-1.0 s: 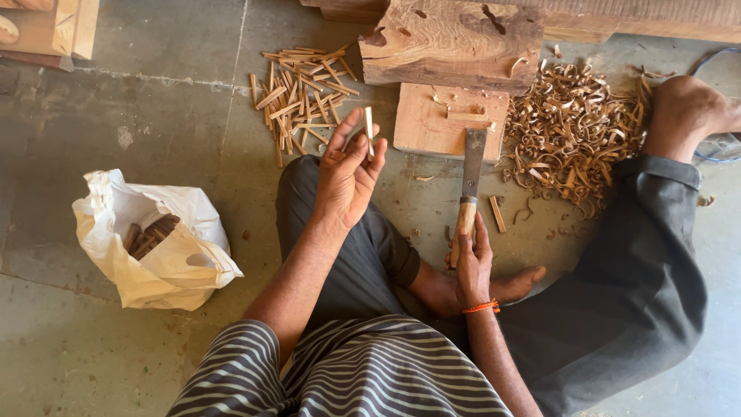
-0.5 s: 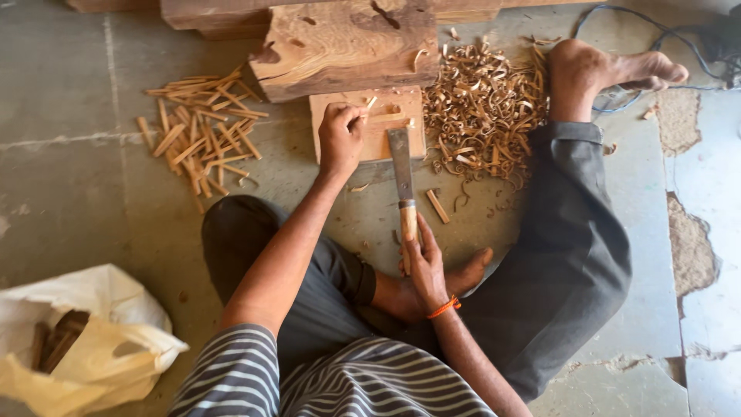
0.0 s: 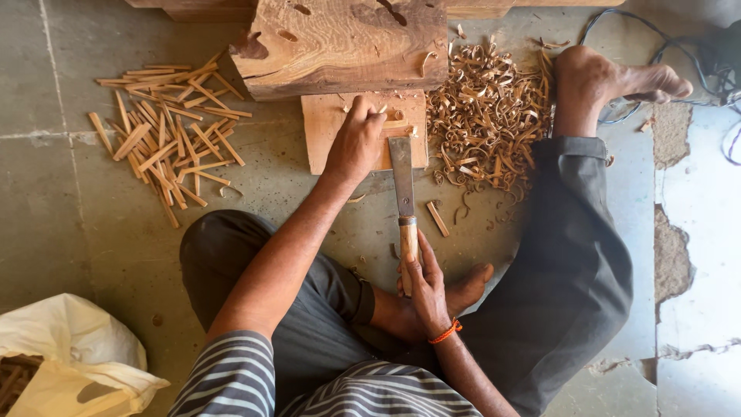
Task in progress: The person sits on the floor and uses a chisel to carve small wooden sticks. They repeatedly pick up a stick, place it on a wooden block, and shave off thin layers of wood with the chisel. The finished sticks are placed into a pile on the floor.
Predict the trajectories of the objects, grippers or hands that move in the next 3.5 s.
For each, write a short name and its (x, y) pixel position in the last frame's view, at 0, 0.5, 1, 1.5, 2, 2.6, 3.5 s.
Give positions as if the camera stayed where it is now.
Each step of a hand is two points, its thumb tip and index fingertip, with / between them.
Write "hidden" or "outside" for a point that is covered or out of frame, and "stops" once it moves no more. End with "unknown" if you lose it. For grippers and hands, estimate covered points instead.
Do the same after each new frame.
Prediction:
wood-handled chisel: (406, 215) (408, 215) (429, 210) (406, 189) (400, 164) (421, 195) (434, 189)
left hand: (375, 125)/(381, 115) (381, 128)/(384, 112) (381, 146)/(382, 118) (380, 128)/(383, 114) stops
right hand: (408, 256)/(415, 230) (412, 258)/(418, 232) (430, 260)/(439, 233) (413, 234)/(423, 208) (407, 211)/(414, 184) (427, 238)/(436, 210) (433, 236)/(441, 210)

